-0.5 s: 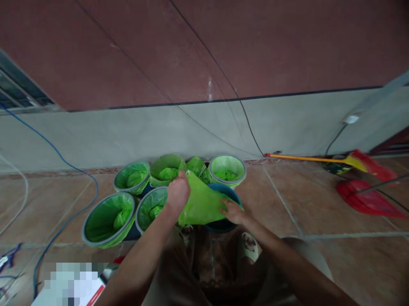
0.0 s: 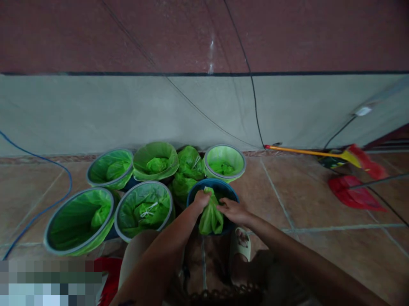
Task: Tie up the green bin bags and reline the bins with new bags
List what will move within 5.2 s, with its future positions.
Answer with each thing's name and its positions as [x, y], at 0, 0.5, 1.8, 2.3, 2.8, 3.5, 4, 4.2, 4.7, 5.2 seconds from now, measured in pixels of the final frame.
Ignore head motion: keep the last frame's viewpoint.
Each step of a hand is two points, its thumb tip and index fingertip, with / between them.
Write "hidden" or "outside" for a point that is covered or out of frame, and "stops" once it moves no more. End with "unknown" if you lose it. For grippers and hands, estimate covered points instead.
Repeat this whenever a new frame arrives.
green bin bag: [211, 214] [216, 212] [221, 212] [217, 213] [221, 211] [222, 217] [219, 215] [219, 217] [218, 212] [221, 210]
right hand: [218, 207]/[218, 205] [231, 203]/[223, 200] [235, 199]/[235, 202] [233, 201]/[233, 194] unknown

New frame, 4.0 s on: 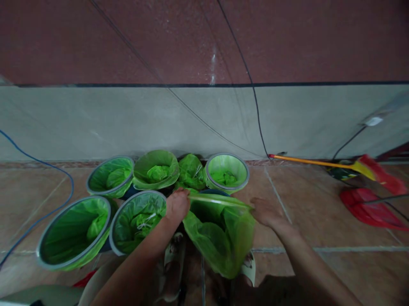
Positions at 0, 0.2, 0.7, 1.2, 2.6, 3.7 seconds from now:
green bin bag: [220, 231] [220, 234] [219, 229] [222, 226] [220, 231] [212, 225]
left hand: [185, 199]/[189, 197] [195, 202]/[198, 200] [197, 203]/[197, 205] [189, 197]/[192, 197] [201, 199]/[202, 199] [189, 200]/[191, 197]
right hand: [247, 211]/[247, 206] [225, 216]/[226, 194] [230, 201]/[226, 201] [244, 203]/[241, 200] [225, 200]/[222, 198] unknown

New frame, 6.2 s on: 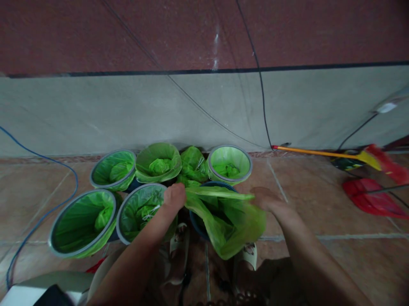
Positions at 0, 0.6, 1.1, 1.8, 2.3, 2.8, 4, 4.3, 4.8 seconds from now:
green bin bag: [225, 219] [220, 220] [221, 227] [221, 227] [222, 227] [223, 226] [224, 214] [221, 214] [219, 224]
left hand: [180, 192]/[181, 193] [185, 198]/[184, 195] [207, 194]/[208, 196] [202, 194]/[206, 195] [200, 196]/[203, 197] [209, 197]/[208, 199] [193, 202]/[196, 198] [189, 217]/[189, 207] [205, 197]/[209, 194]

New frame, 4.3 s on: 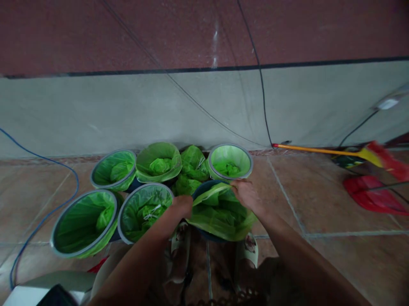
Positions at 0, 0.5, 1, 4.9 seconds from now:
green bin bag: [222, 212] [220, 223] [219, 222] [217, 210]
left hand: [190, 216]/[190, 206] [206, 196]/[210, 192] [204, 200]/[205, 183] unknown
right hand: [232, 188]/[230, 191] [218, 200]/[212, 194] [225, 189]/[221, 192] unknown

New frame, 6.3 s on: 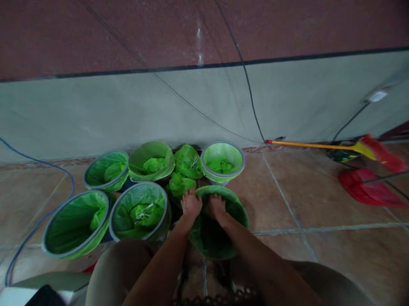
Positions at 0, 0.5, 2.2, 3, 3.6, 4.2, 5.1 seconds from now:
green bin bag: [218, 223] [217, 224] [210, 218] [209, 218] [209, 217] [210, 222] [211, 209]
blue plastic bin: [218, 224] [217, 225] [210, 219] [209, 219] [209, 218] [210, 222] [211, 210]
left hand: [198, 198]/[194, 189] [199, 202]/[193, 193] [196, 187]/[198, 186] [193, 184]/[194, 183] [197, 187]/[192, 178] [199, 190]/[199, 190] [187, 183]/[185, 176]
right hand: [209, 205]/[208, 199] [207, 215]/[208, 214] [212, 181]/[210, 184] [205, 182]/[204, 181] unknown

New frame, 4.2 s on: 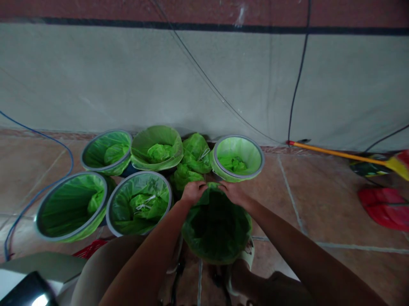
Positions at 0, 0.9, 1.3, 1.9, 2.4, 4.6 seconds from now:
green bin bag: [217, 224] [219, 211] [220, 211] [218, 217] [218, 218] [216, 219]
blue plastic bin: [217, 225] [219, 212] [220, 212] [218, 217] [218, 219] [216, 220]
left hand: [207, 187]/[207, 187] [197, 180]/[195, 171] [201, 181]/[197, 174] [198, 192]/[201, 192] [207, 174]/[205, 176] [193, 196]/[193, 193]
right hand: [219, 186]/[216, 187] [246, 203]/[247, 200] [248, 183]/[247, 185] [242, 196]/[240, 196] [227, 180]/[226, 182] [232, 193]/[230, 190]

